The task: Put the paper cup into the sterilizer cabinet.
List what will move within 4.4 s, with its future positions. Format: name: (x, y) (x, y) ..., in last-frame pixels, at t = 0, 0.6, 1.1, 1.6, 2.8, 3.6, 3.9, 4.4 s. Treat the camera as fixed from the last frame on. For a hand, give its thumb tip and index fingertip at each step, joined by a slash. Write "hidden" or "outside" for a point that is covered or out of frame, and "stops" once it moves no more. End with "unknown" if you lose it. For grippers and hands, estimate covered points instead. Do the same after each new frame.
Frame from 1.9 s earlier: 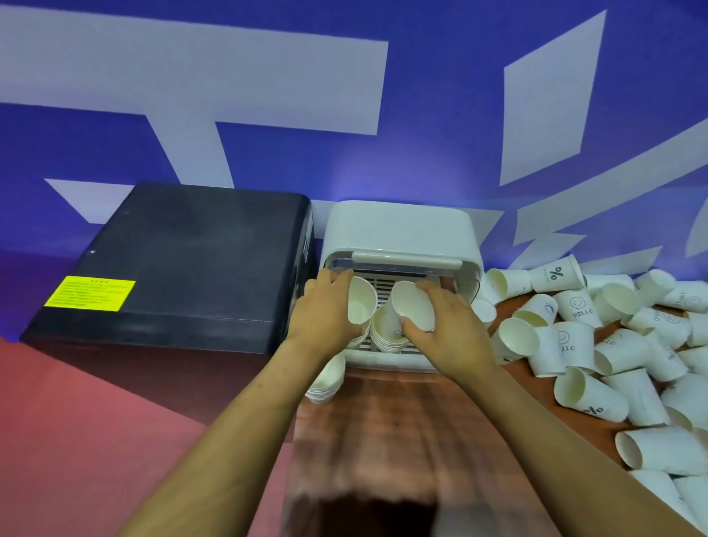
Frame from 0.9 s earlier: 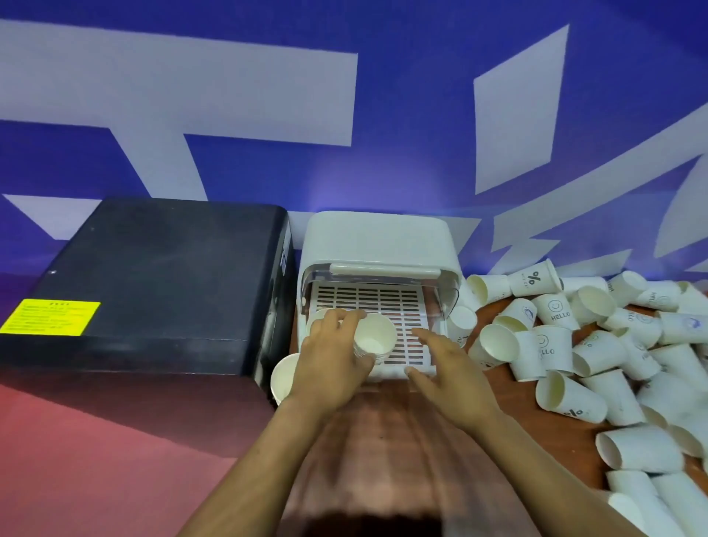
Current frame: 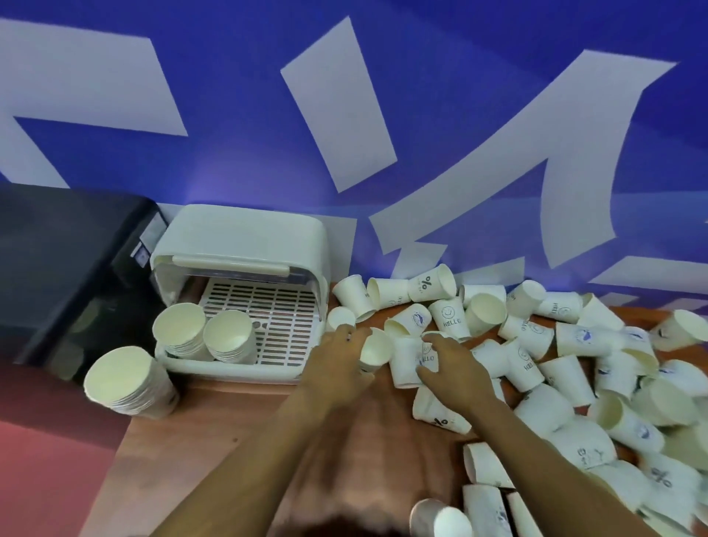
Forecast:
white paper cup: (374, 350) (378, 350) (376, 348) (348, 355) (161, 306) (186, 325) (182, 325) (176, 325)
white paper cup: (406, 362) (403, 358) (412, 356) (395, 357) (230, 316) (227, 328) stops
left hand: (376, 370)/(369, 326) (387, 361)/(379, 316) (389, 356)/(377, 318) (360, 370)/(347, 321) (154, 315)/(144, 266) (178, 335)/(176, 287) (165, 344)/(171, 284) (290, 436)/(291, 373)
right hand: (417, 364)/(424, 333) (393, 354)/(406, 320) (401, 351)/(422, 312) (383, 373)/(405, 314) (208, 342)/(237, 284) (210, 359)/(238, 305) (232, 387)/(256, 333) (325, 462)/(342, 405)

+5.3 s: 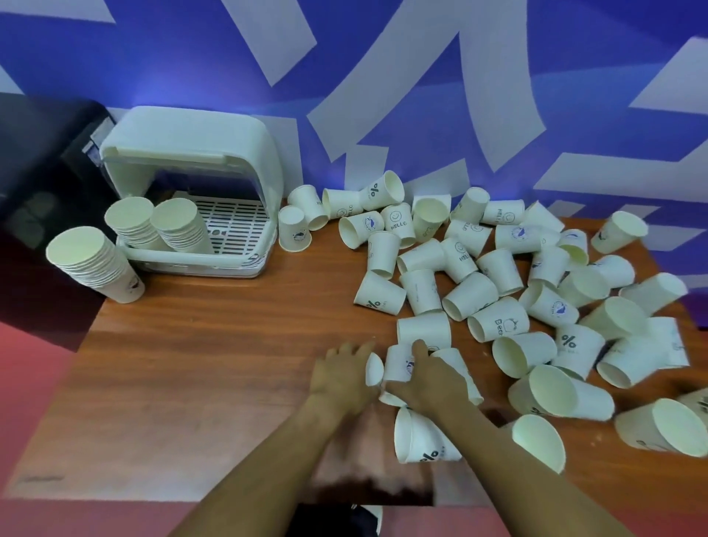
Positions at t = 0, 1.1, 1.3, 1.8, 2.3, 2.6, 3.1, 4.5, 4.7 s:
paper cup with blue logo: (372, 370) (186, 270) (152, 259) (130, 214) (112, 182) (120, 190) (140, 214) (127, 209) (127, 209)
paper cup with blue logo: (398, 372) (224, 267) (188, 252) (177, 218) (158, 201) (159, 205) (166, 216) (172, 212) (172, 212)
left hand: (383, 385)/(372, 335) (147, 291)/(152, 242) (110, 285)/(114, 227) (103, 222)/(94, 179) (99, 194)/(81, 154) (109, 202)/(91, 158) (132, 219)/(122, 183) (290, 218)/(306, 203) (296, 221)/(306, 213)
right hand: (384, 378)/(414, 346) (211, 275)/(235, 242) (169, 260)/(196, 227) (158, 232)/(180, 195) (149, 213)/(155, 167) (141, 210)/(149, 174) (153, 237)/(161, 192) (355, 230)/(346, 200) (356, 229)/(343, 201)

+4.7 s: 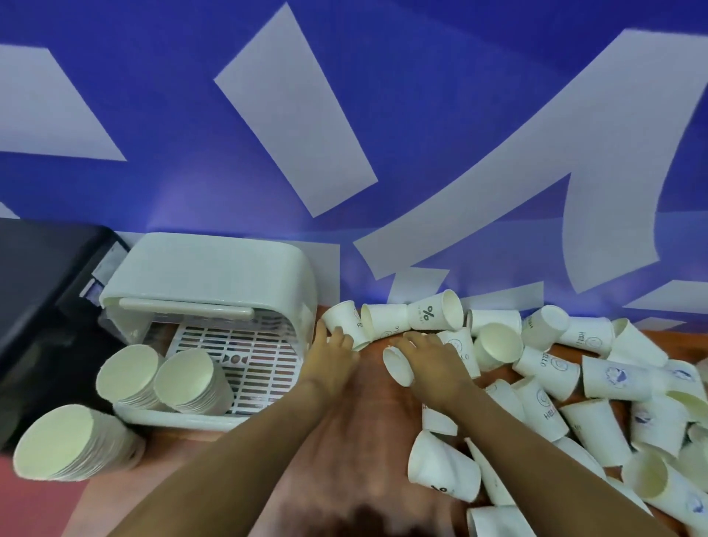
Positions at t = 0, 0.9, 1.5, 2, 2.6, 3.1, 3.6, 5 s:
white printed paper cup: hidden (364, 377) (229, 437) (43, 419) (71, 366) (121, 372) stops
paper cup with blue logo: (403, 363) (420, 353) (327, 400) (205, 419) (182, 367) stops
paper cup with HELLO smiley: (498, 523) (498, 523) (498, 523) (498, 523) (498, 523) (498, 523) (498, 523) (507, 536)
left hand: (335, 361)/(346, 344) (364, 395)/(369, 338) (235, 470)/(228, 383) (56, 450)/(54, 376) (87, 389)/(70, 337) (119, 408)/(119, 348) (103, 421)/(97, 335) (432, 518)/(441, 438)
right hand: (410, 375)/(392, 335) (417, 378)/(427, 320) (286, 440)/(324, 380) (153, 453)/(189, 385) (134, 396)/(165, 327) (145, 408)/(184, 342) (177, 453)/(211, 384) outside/(515, 500)

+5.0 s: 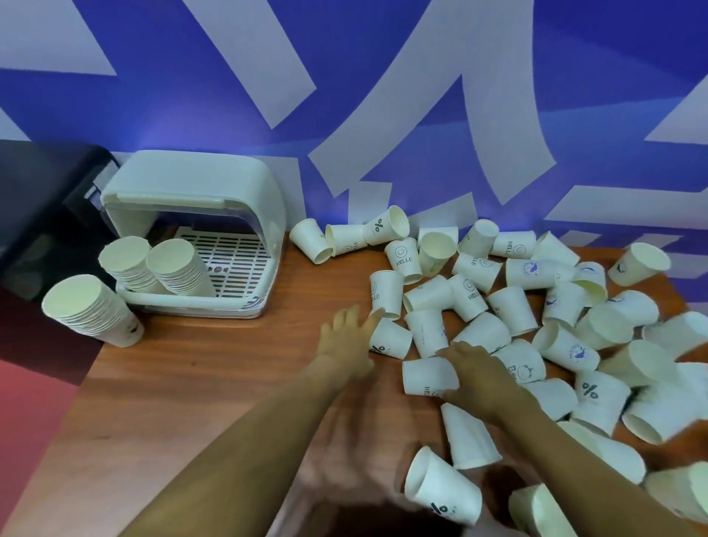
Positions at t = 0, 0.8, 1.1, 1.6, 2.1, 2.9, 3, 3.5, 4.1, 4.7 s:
paper cup with percent sign: (389, 338) (383, 337) (370, 341) (339, 311) (184, 302) (75, 231) (82, 229) (123, 245) (123, 251) (123, 251)
paper cup with HELLO smiley: (430, 376) (432, 376) (432, 374) (399, 326) (253, 307) (148, 244) (143, 238) (153, 248) (170, 253) (170, 253)
left hand: (369, 358)/(379, 303) (358, 347)/(366, 309) (353, 355)/(349, 319) (340, 326)/(330, 272) (186, 315)/(185, 263) (83, 236)/(66, 190) (91, 234)/(75, 190) (124, 253)/(118, 214) (135, 269)/(140, 229) (281, 295)/(289, 261)
right hand: (433, 390)/(435, 346) (447, 380)/(434, 344) (444, 382)/(433, 344) (403, 345)/(411, 299) (239, 320)/(269, 267) (127, 266)/(158, 215) (123, 258)/(153, 208) (131, 259)/(162, 216) (176, 291)/(194, 255) (340, 314)/(351, 300)

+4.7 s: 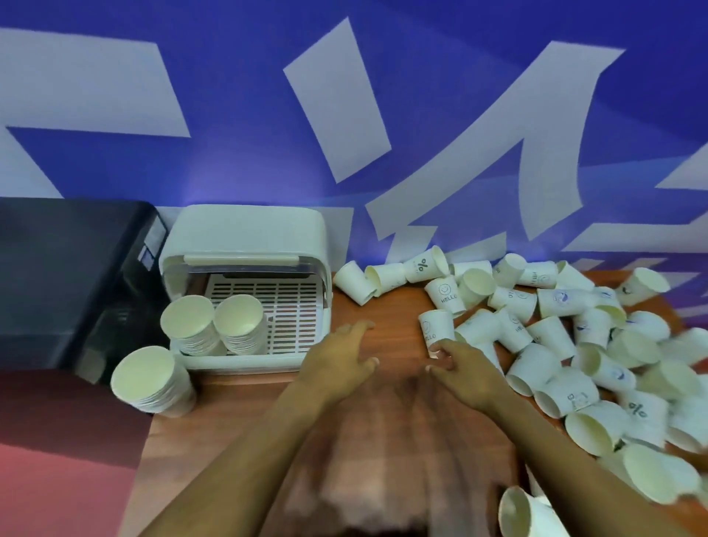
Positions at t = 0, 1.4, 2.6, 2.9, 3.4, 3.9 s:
paper cup with HELLO smiley: (438, 332) (443, 342) (222, 357) (159, 335) (157, 301) (193, 316)
white printed paper cup: (487, 357) (493, 372) (309, 362) (262, 357) (231, 305) (236, 315)
left hand: (380, 354)/(377, 317) (462, 335)/(428, 295) (238, 377)/(213, 311) (178, 358)/(163, 298) (176, 312)/(148, 256) (204, 344)/(180, 283)
right hand: (427, 365)/(430, 348) (484, 357)/(489, 327) (308, 387)/(316, 335) (251, 378)/(274, 327) (222, 324)/(247, 267) (221, 349)/(248, 291)

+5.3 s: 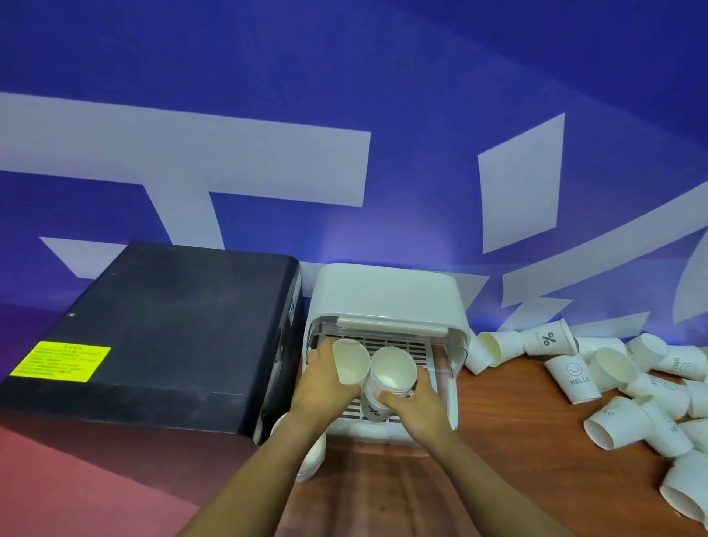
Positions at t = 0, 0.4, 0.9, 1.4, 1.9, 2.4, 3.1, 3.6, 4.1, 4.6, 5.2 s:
stack of white paper cups: (348, 370) (353, 346) stops
stack of white paper cups: (387, 384) (400, 352) stops
paper cup with percent sign: hidden hidden hidden outside outside outside outside (441, 490) (355, 396) (349, 380) (347, 386)
white printed paper cup: hidden hidden hidden outside outside outside outside (497, 460) (425, 405) (385, 394) (379, 399)
left hand: (368, 389)/(345, 348) (375, 351)/(345, 322) (381, 369)/(360, 335) (454, 481)/(442, 442) outside outside outside/(616, 536) (442, 514)/(423, 427) (366, 412)/(347, 356) (355, 393)/(344, 351) (355, 399)/(344, 354)
right hand: (375, 394)/(401, 365) (388, 354)/(405, 338) (399, 372)/(413, 353) (519, 489)/(518, 471) outside outside outside/(693, 512) (493, 492)/(519, 424) (416, 426)/(447, 375) (372, 406)/(394, 358) (363, 416)/(384, 361)

